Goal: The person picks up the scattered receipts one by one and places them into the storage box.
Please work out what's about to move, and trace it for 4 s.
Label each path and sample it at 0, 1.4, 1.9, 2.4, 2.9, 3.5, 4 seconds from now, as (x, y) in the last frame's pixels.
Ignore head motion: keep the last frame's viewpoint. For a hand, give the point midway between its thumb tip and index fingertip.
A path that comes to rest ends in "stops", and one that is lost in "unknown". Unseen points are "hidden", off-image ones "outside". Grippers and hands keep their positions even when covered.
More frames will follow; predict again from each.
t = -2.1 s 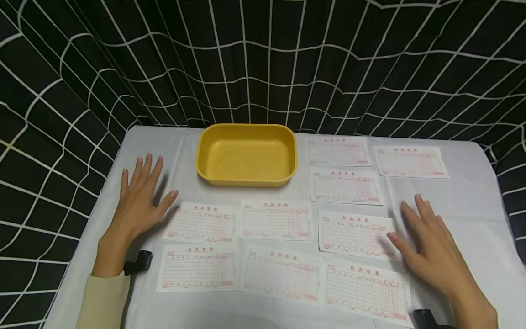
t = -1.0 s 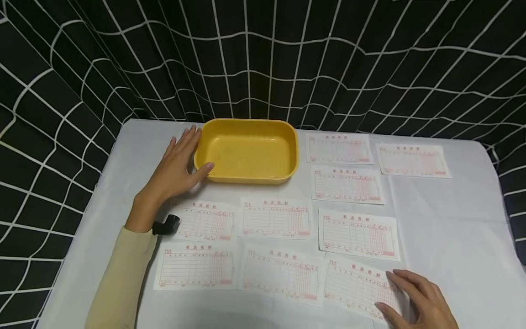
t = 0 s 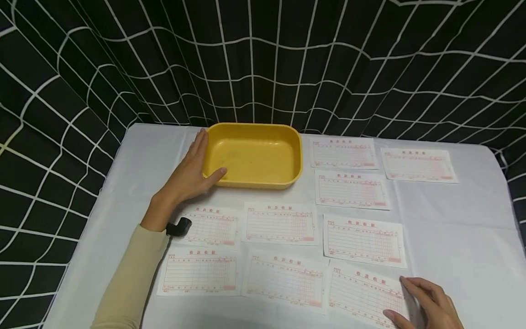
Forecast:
white receipt with red print: (369, 295) (372, 293) (370, 294) (375, 296) (385, 263) (328, 178) (283, 157)
right hand: (393, 287) (397, 286) (404, 285) (409, 279) (425, 242) (369, 175) (320, 150)

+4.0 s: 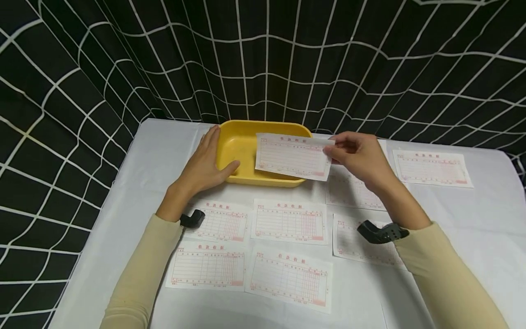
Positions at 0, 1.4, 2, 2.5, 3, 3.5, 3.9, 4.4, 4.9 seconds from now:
white receipt with red print: (293, 156) (258, 166) stops
white receipt with red print: (362, 242) (362, 242) (362, 242) (362, 242) (362, 242) (373, 239) (372, 240) (371, 237) (375, 224)
right hand: (332, 150) (342, 179) (367, 212) (377, 224) (386, 231) (390, 231) (395, 233) (401, 236) (400, 231)

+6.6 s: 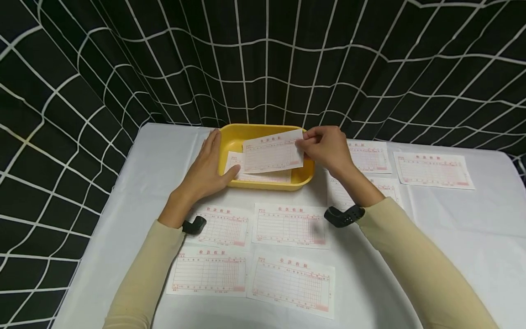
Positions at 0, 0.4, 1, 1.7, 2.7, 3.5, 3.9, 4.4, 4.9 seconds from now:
white receipt with red print: (292, 226) (292, 226) (292, 226) (292, 226) (292, 226) (293, 225) (300, 227) (300, 192) (281, 158)
right hand: (309, 146) (298, 135) (295, 154) (316, 206) (319, 218) (324, 221) (334, 219) (339, 186) (318, 153)

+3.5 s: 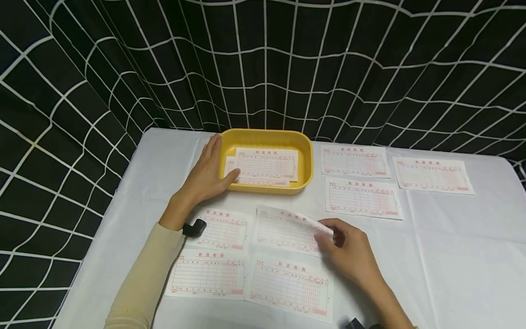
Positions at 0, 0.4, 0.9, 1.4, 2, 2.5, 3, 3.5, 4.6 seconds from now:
white receipt with red print: (291, 228) (298, 230) (298, 195) (280, 163) (261, 172) stops
right hand: (323, 226) (333, 223) (337, 190) (317, 157) (298, 161) (309, 178) (322, 226) (316, 258) (324, 282)

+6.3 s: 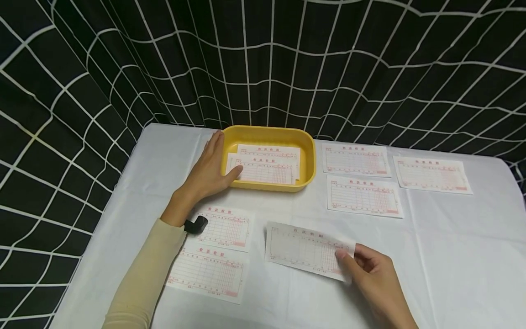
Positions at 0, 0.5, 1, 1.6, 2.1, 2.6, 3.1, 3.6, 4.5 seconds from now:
white receipt with red print: (309, 251) (308, 199) (290, 163) (260, 155) (257, 160) stops
right hand: (340, 241) (344, 198) (327, 159) (297, 150) (286, 156) (277, 171) (260, 207) (253, 219) (264, 227)

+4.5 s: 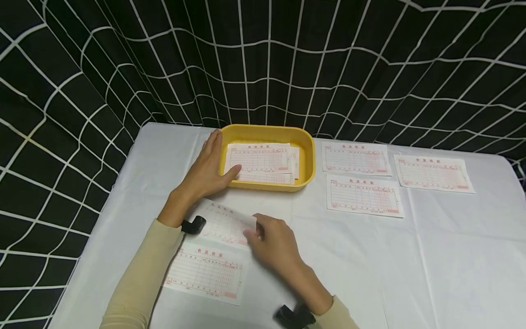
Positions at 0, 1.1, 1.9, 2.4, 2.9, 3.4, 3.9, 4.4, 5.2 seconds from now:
white receipt with red print: (224, 225) (262, 211) (272, 161) (263, 166) stops
white receipt with red print: (205, 272) (205, 272) (205, 272) (205, 272) (205, 272) (205, 272) (205, 272) (205, 273) (229, 266)
right hand: (263, 227) (304, 202) (311, 156) (296, 160) (303, 163) (278, 209) (251, 253) (249, 260) (272, 246)

